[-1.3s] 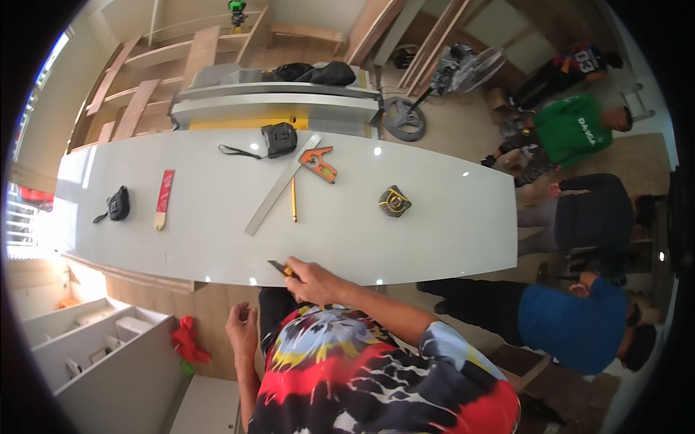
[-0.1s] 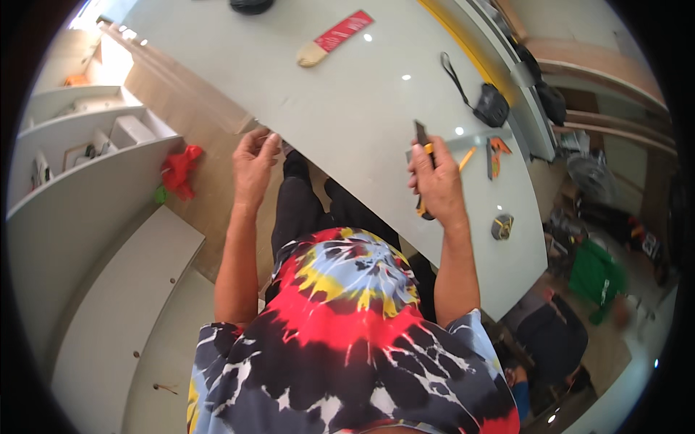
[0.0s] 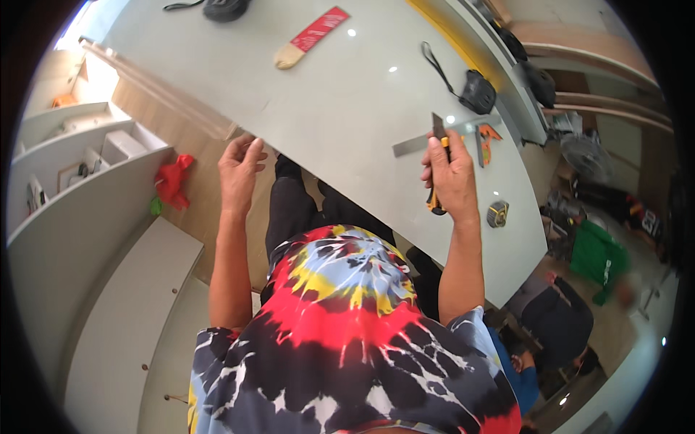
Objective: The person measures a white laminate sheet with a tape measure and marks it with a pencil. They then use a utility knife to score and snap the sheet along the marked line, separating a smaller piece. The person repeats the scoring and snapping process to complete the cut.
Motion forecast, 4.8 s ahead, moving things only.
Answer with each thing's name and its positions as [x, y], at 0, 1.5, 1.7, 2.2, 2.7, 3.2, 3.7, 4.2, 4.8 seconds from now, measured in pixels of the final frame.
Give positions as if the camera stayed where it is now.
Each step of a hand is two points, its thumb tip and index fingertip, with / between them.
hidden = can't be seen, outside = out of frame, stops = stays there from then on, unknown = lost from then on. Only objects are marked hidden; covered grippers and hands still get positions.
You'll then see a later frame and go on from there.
black and yellow utility knife: [440, 166] [417, 194] [420, 195] [410, 191] [408, 189] [414, 191] [412, 201] [412, 196] [355, 167]
left hand: [259, 141]/[257, 137] [294, 110]/[278, 108] [305, 115]/[289, 112] [322, 114]/[305, 110] [322, 111]/[307, 108] [313, 110]/[301, 109] [310, 102]/[298, 103] [227, 116]/[222, 119] [267, 149]/[268, 150]
right hand: [430, 140]/[426, 142] [420, 179]/[414, 184] [422, 180]/[415, 184] [411, 179]/[407, 183] [409, 175]/[405, 181] [422, 173]/[409, 180] [420, 186]/[408, 190] [414, 193]/[406, 188] [342, 167]/[342, 154]

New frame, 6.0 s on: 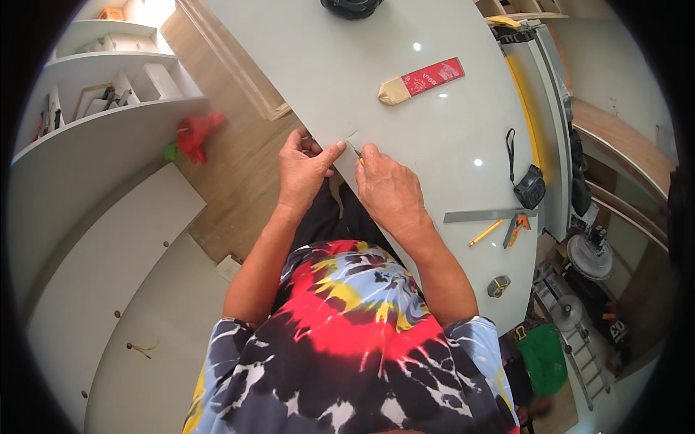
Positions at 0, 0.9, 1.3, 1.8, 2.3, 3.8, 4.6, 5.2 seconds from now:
black and yellow utility knife: [364, 165] [366, 165] [379, 169] [382, 171] [388, 164] [366, 151] [362, 154] [363, 157]
left hand: [342, 142]/[323, 133] [344, 142]/[327, 133] [344, 144]/[329, 136] [348, 141]/[325, 123] [349, 140]/[320, 117] [339, 136]/[319, 124] [347, 141]/[328, 131] [348, 142]/[331, 133]
right hand: [359, 164]/[372, 164] [359, 164]/[372, 165] [362, 160]/[372, 163] [368, 155]/[377, 159] [374, 150]/[382, 156] [360, 158]/[372, 159] [360, 162]/[373, 164] [361, 165]/[373, 167]

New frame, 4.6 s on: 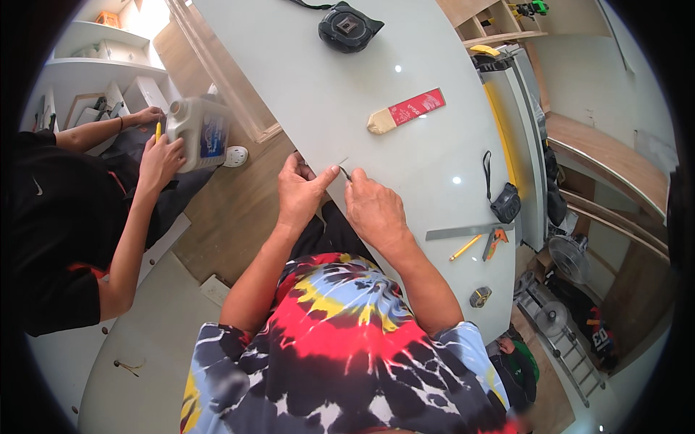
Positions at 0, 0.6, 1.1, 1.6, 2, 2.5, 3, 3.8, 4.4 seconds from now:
black and yellow utility knife: [350, 179] [350, 182] [351, 180] [355, 178] [354, 178] [357, 179] [357, 178] [361, 175] [406, 223]
left hand: [335, 167]/[318, 157] [337, 167]/[320, 159] [337, 170]/[320, 157] [336, 171]/[324, 153] [337, 170]/[326, 153] [339, 172]/[326, 155] [340, 176]/[328, 160] stops
right hand: [348, 186]/[360, 188] [349, 189]/[360, 191] [354, 191]/[362, 190] [353, 187]/[365, 188] [354, 185]/[364, 186] [356, 187]/[368, 187] [356, 187]/[367, 187] [358, 181]/[371, 183] [383, 197]/[400, 201]

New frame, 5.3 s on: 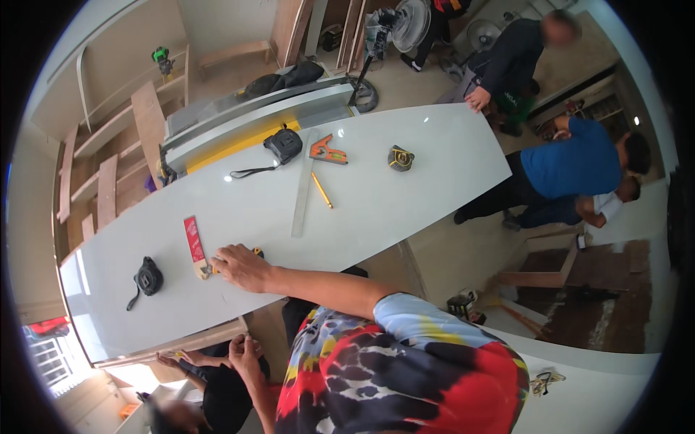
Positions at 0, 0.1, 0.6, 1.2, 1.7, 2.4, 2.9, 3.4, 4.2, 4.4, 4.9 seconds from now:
left hand: [248, 336]/[244, 334] [256, 327]/[255, 326] [304, 332]/[303, 331] [238, 389]/[225, 387] [185, 375]/[177, 378] outside [220, 374]/[213, 373] [239, 373]/[238, 372] [199, 354]/[199, 355] [208, 342]/[207, 344] [211, 339]/[208, 338]
right hand: [226, 274]/[216, 261] [240, 274]/[231, 262] [353, 253]/[348, 252] [255, 297]/[247, 294] [241, 283]/[243, 278] [193, 332]/[192, 330] [203, 335]/[200, 334] [192, 338]/[190, 331] [208, 318]/[213, 311] [226, 304]/[231, 300] [265, 349]/[274, 340]

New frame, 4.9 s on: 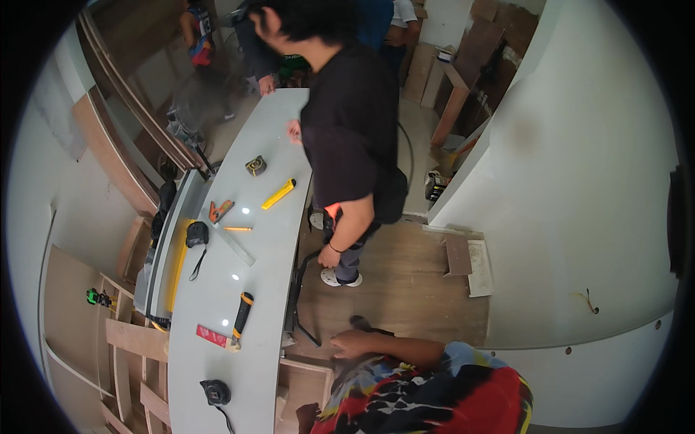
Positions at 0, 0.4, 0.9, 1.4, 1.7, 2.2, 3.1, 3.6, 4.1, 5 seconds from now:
left hand: [322, 407]/[321, 409] [329, 373]/[326, 375] [347, 315]/[345, 319] [316, 243]/[313, 244] [294, 233]/[291, 234] [284, 230]/[282, 229] [269, 237]/[266, 239] [284, 230]/[282, 232] [282, 226]/[280, 226] [335, 255]/[330, 257]
right hand: [336, 357]/[335, 347] [367, 311]/[366, 304] [424, 270]/[426, 267] [394, 275]/[395, 272] [373, 265]/[374, 262] [354, 253]/[355, 250] [369, 226]/[370, 224] [352, 224]/[353, 222] [339, 228]/[340, 226] [366, 221]/[366, 220]

